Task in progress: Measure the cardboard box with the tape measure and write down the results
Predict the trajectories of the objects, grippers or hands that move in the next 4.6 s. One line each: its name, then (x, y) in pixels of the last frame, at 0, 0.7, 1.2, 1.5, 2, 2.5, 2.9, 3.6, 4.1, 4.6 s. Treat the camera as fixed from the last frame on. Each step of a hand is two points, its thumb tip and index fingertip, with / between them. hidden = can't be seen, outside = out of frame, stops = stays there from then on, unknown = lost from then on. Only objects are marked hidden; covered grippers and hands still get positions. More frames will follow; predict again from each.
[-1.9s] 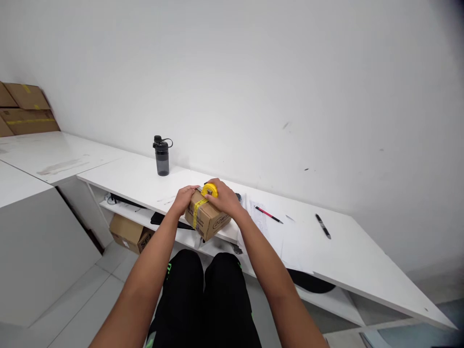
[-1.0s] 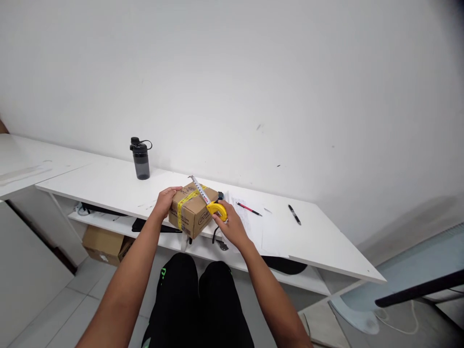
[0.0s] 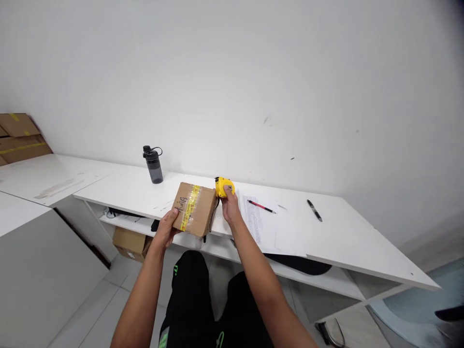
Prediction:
small cardboard box with yellow tape: (195, 209) (203, 204) (206, 204) (205, 202) (207, 200) (208, 199) (208, 198) (211, 194) (207, 191) (207, 191)
yellow tape measure: (225, 188) (201, 180) (194, 186) (206, 188) (228, 186) (230, 192) (232, 190) (268, 200) (248, 208) (246, 210)
red pen: (262, 207) (262, 207) (262, 207) (262, 207) (262, 207) (262, 207) hidden hidden (262, 199) (291, 215)
left hand: (177, 207)/(181, 207) (199, 195)/(195, 186) (203, 197)/(195, 181) (202, 194)/(193, 178) (204, 191)/(200, 177) unknown
right hand: (227, 185)/(223, 183) (198, 180)/(201, 173) (196, 193)/(186, 185) (209, 192)/(199, 183) (230, 192)/(219, 180) (232, 196)/(220, 185) (236, 196)/(227, 185) (272, 199)/(268, 197) (271, 204)/(270, 202) (271, 208)/(272, 209)

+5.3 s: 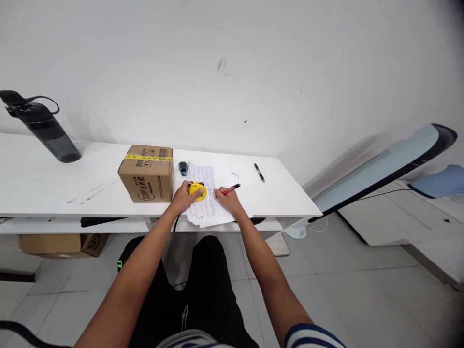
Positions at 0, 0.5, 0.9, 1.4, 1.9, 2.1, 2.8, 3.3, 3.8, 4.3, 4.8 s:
red pen: (228, 190) (229, 189) (229, 187) (230, 187) (231, 188) (230, 186) (233, 189) (223, 194) (218, 191) (222, 185) (222, 184)
left hand: (202, 191)/(194, 188) (201, 188)/(195, 187) (194, 182)/(195, 188) (193, 181)/(194, 187) (202, 189)/(201, 191) (201, 187)/(201, 192) (196, 184)/(201, 187) stops
right hand: (216, 190)/(220, 198) (217, 189)/(218, 197) (217, 189)/(219, 198) (217, 190)/(221, 198) (219, 189)/(222, 198) (219, 190)/(223, 198) (219, 187)/(220, 194) (225, 188)/(220, 182) (226, 188)/(223, 179) (229, 182)/(232, 175) (229, 182)/(231, 178)

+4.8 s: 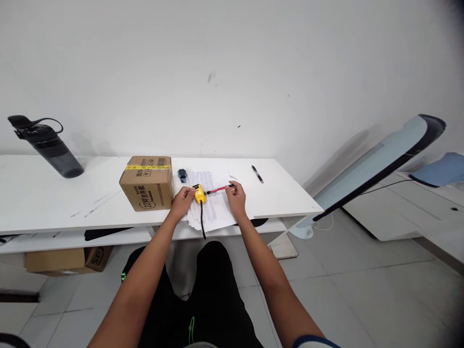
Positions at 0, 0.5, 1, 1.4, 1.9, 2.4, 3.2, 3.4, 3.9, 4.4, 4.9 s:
right hand: (227, 186)/(229, 182) (227, 187)/(229, 183) (226, 188)/(228, 184) (227, 188)/(227, 186) (227, 188)/(228, 187) (230, 189)/(228, 185) (229, 191)/(227, 190) (229, 191)/(227, 191) (228, 192)/(226, 193) (230, 193)/(228, 195) (229, 196)/(227, 199)

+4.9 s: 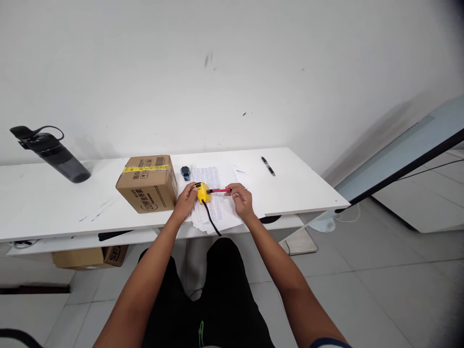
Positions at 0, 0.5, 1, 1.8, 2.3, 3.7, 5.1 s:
right hand: (234, 194)/(232, 198) (231, 189)/(228, 183) (232, 192)/(228, 193) (232, 190)/(230, 191) stops

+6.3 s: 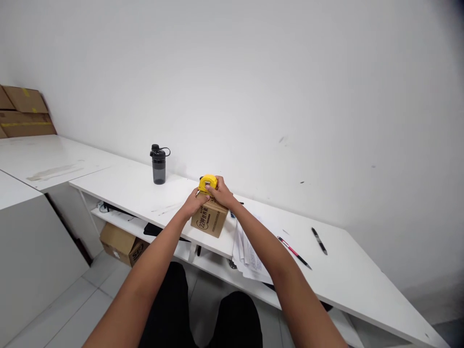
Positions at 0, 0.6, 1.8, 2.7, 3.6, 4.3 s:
yellow tape measure: (208, 184) (226, 191) (207, 184) (210, 190) (216, 193) hidden
left hand: (210, 196)/(206, 190) (210, 194)/(203, 186) (213, 201)/(194, 188) (203, 195)/(203, 190) (202, 194)/(202, 188) (181, 206)/(183, 208)
right hand: (207, 186)/(211, 179) (225, 196)/(227, 188) (205, 186)/(212, 181) (207, 195)/(212, 189) (212, 197)/(220, 193) unknown

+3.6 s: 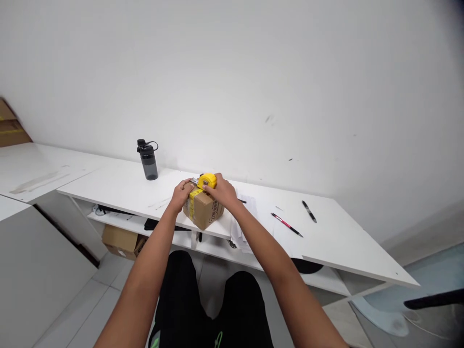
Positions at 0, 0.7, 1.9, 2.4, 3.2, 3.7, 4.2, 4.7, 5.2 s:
small cardboard box with yellow tape: (202, 207) (200, 204) (202, 211) (201, 205) (199, 198) stops
yellow tape measure: (207, 182) hidden (190, 186) (233, 192) (195, 179) (253, 214) (247, 213) (245, 212) (243, 211)
red pen: (286, 224) (286, 224) (286, 224) (286, 224) (286, 224) (288, 216) (274, 211) (278, 219) (275, 220)
left hand: (194, 185)/(193, 179) (175, 199)/(178, 201) (189, 195)/(185, 185) (189, 194)/(184, 186) (192, 189)/(169, 175) (259, 215)/(248, 211) (251, 214)/(241, 210) (250, 209)/(241, 208) (247, 207)/(238, 206)

